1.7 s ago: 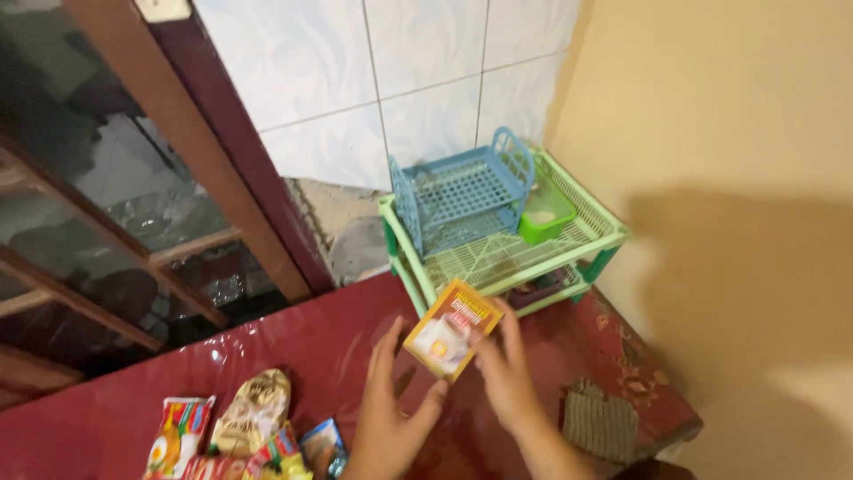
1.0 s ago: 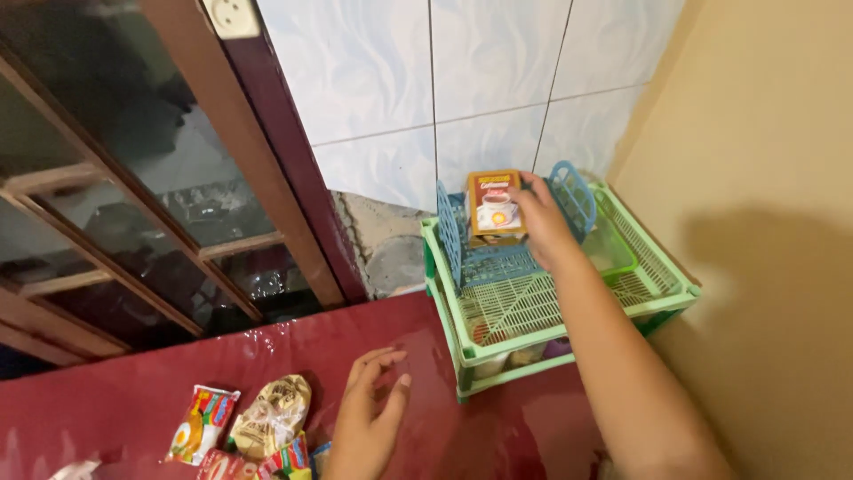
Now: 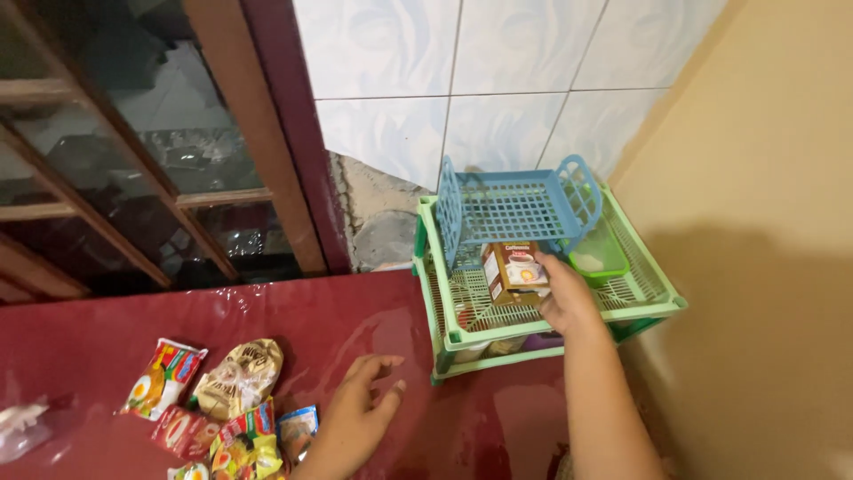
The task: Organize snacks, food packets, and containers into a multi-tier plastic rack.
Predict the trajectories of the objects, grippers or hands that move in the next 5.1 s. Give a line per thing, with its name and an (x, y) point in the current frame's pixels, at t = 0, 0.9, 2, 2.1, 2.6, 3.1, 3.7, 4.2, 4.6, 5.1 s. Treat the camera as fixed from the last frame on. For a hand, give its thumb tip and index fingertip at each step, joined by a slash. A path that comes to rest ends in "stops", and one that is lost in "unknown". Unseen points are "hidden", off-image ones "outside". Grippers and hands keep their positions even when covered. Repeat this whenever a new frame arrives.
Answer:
yellow-brown tea box: (516, 271) (493, 235) stops
small red box: (185, 433) (185, 433) (185, 433) (185, 433) (196, 438) (401, 362) (550, 239) (531, 230) stops
left hand: (399, 388)/(399, 358) (371, 412)/(370, 384) outside outside outside (242, 459)/(262, 434) (406, 385)/(412, 367) (370, 406)/(371, 389) (336, 455)/(340, 443) outside
right hand: (539, 254)/(525, 252) (509, 270)/(520, 249) outside/(217, 470) outside/(216, 456) outside/(202, 429) (382, 410)/(419, 374) (548, 256)/(580, 244) (531, 253)/(567, 219) (446, 404)/(448, 377) outside/(304, 470)

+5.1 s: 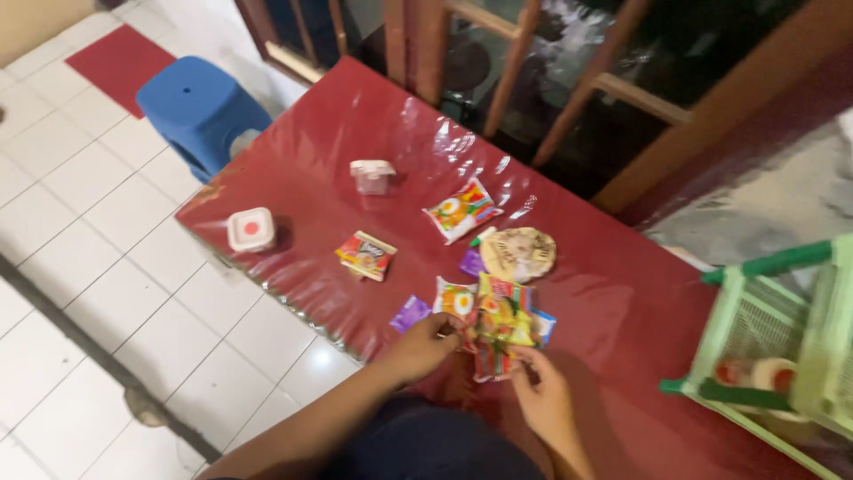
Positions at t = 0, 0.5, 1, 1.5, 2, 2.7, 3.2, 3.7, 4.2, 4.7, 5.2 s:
yellow instant noodle packet: (505, 312) (497, 300) (560, 353) (846, 446) outside outside stops
cream bread bag: (517, 253) (517, 253) (517, 253) (517, 253) (517, 253) (517, 253) (522, 251) (682, 352) outside outside outside
left hand: (460, 338)/(463, 331) (437, 311)/(443, 308) (562, 324)/(556, 326) (713, 414)/(710, 398) (689, 387)/(692, 386) (484, 304)/(485, 306) (463, 275)/(467, 274) (670, 338)/(669, 337) (833, 392)/(833, 386) (735, 347)/(731, 346) (597, 369)/(600, 360)
right hand: (519, 365)/(519, 350) (482, 312)/(529, 304) (578, 375)/(589, 350) outside outside (550, 322)/(556, 310) (535, 249)/(547, 230) (715, 389)/(839, 374) outside outside (713, 417)/(736, 393)

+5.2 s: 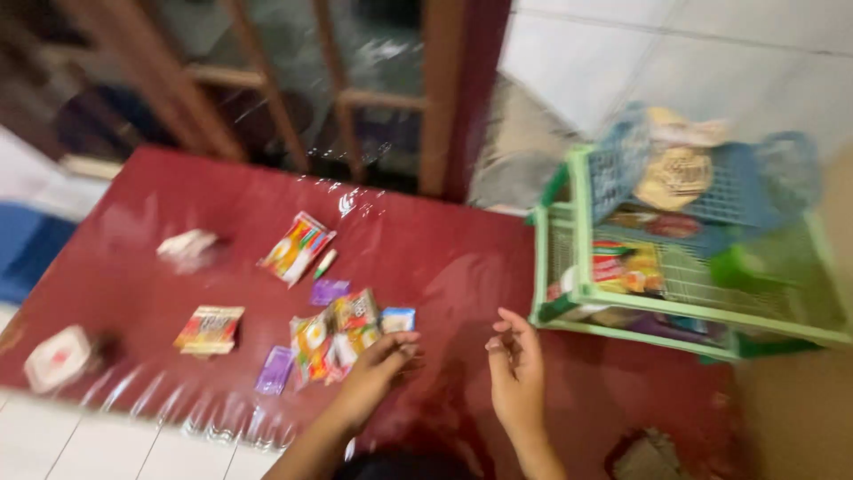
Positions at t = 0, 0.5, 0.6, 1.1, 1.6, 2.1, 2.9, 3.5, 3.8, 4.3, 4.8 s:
blue and white milk sachets: (397, 320) (397, 320) (397, 320) (397, 320) (397, 320) (397, 320) (397, 320) (397, 320) (397, 320) (405, 347) (405, 351)
orange and green packet: (408, 344) (408, 344) (408, 344) (408, 344) (408, 344) (408, 344) (404, 333) (421, 348) (376, 362) (314, 353) (294, 362)
left hand: (406, 348)/(416, 339) (322, 396)/(332, 390) (298, 400)/(308, 396) (225, 386)/(239, 380) (197, 359)/(207, 360) (215, 340)/(174, 331) (234, 360)/(235, 342) (348, 354)/(350, 338) (344, 358)/(353, 348) (272, 359)/(268, 338) (265, 371)/(272, 364)
right hand: (495, 341)/(505, 313) (424, 360)/(421, 339) (414, 360)/(414, 343) (358, 350)/(359, 337) (320, 348)/(322, 332) (377, 347)/(383, 335) (394, 322)/(400, 326) (448, 325)/(441, 327) (427, 332)/(419, 328) (414, 317)/(420, 327) (408, 330)/(415, 328)

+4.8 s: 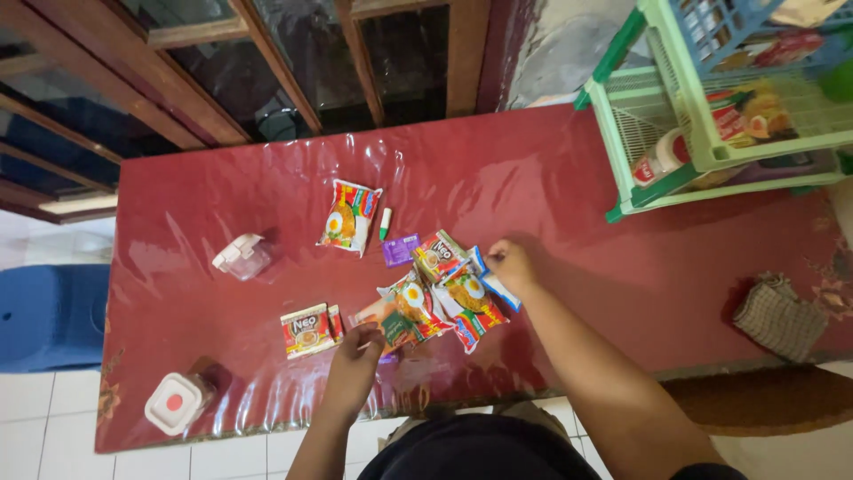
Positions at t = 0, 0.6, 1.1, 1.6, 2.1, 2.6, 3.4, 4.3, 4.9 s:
blue and white milk sachets: (492, 277) (537, 248) (648, 265) (777, 234) (836, 211) (832, 181) outside outside outside
orange and green packet: (386, 321) (381, 306) stops
left hand: (379, 339)/(377, 330) (429, 317)/(430, 303) (625, 270)/(622, 264) (722, 215)/(729, 212) (799, 218)/(780, 198) (799, 192)/(779, 177) (837, 95)/(826, 105) (727, 155)/(725, 168) (697, 170)/(695, 178)
right hand: (485, 257)/(489, 253) (538, 246)/(541, 245) (670, 245)/(651, 240) (761, 213)/(763, 192) (832, 194)/(820, 186) (759, 244)/(749, 255) outside outside outside

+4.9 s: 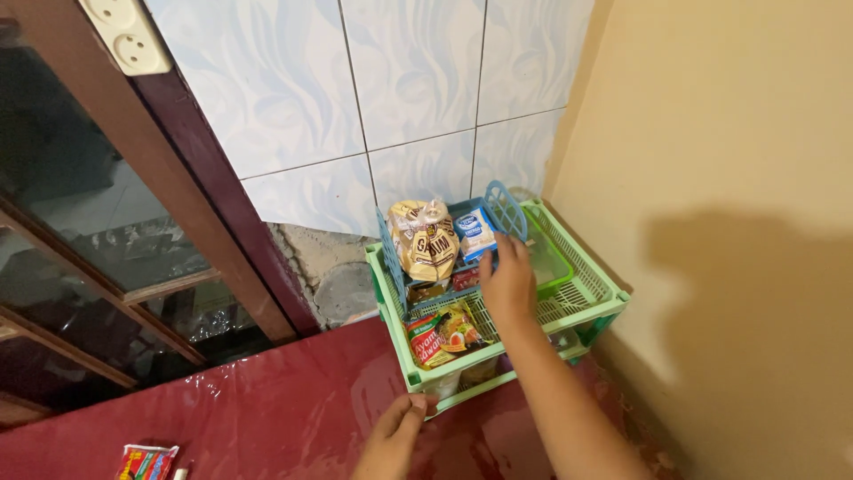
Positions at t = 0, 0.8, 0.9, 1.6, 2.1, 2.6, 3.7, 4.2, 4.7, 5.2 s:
blue and white milk sachets: (476, 233) (459, 227) stops
Neo coffee sachet: outside outside outside outside outside outside outside outside outside (374, 418)
left hand: (418, 402)/(433, 403) (411, 411)/(427, 413) (406, 412)/(423, 414) (332, 458)/(368, 451) outside outside outside outside outside (348, 428)/(358, 418)
right hand: (488, 251)/(499, 233) (480, 274)/(500, 247) (473, 281)/(484, 254) (358, 451)/(351, 421) outside outside/(202, 463) outside outside outside (391, 426)/(387, 423)

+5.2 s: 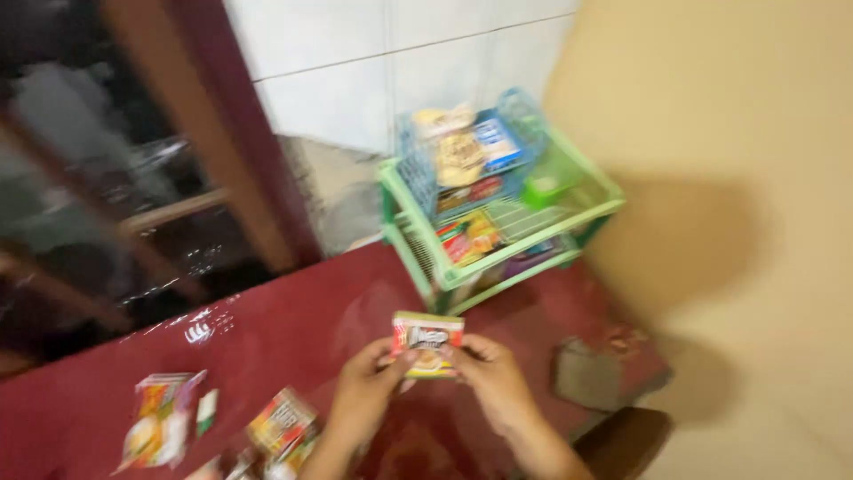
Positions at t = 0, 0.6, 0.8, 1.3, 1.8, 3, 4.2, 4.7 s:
Neo coffee sachet: (428, 345) (493, 158) (488, 138) (486, 139) (491, 144) stops
Neo coffee sachet: hidden hidden hidden hidden hidden outside (366, 401) (480, 267)
left hand: (408, 356)/(414, 347) (444, 271)/(452, 266) (450, 263)/(458, 257) (453, 266)/(460, 260) (347, 408)/(349, 408) outside (357, 412)/(358, 402) (427, 314)/(435, 304)
right hand: (449, 349)/(441, 348) (510, 168)/(503, 166) (500, 149)/(498, 147) (486, 151)/(484, 162) (469, 322)/(469, 346) outside (397, 416)/(387, 413) (514, 271)/(504, 272)

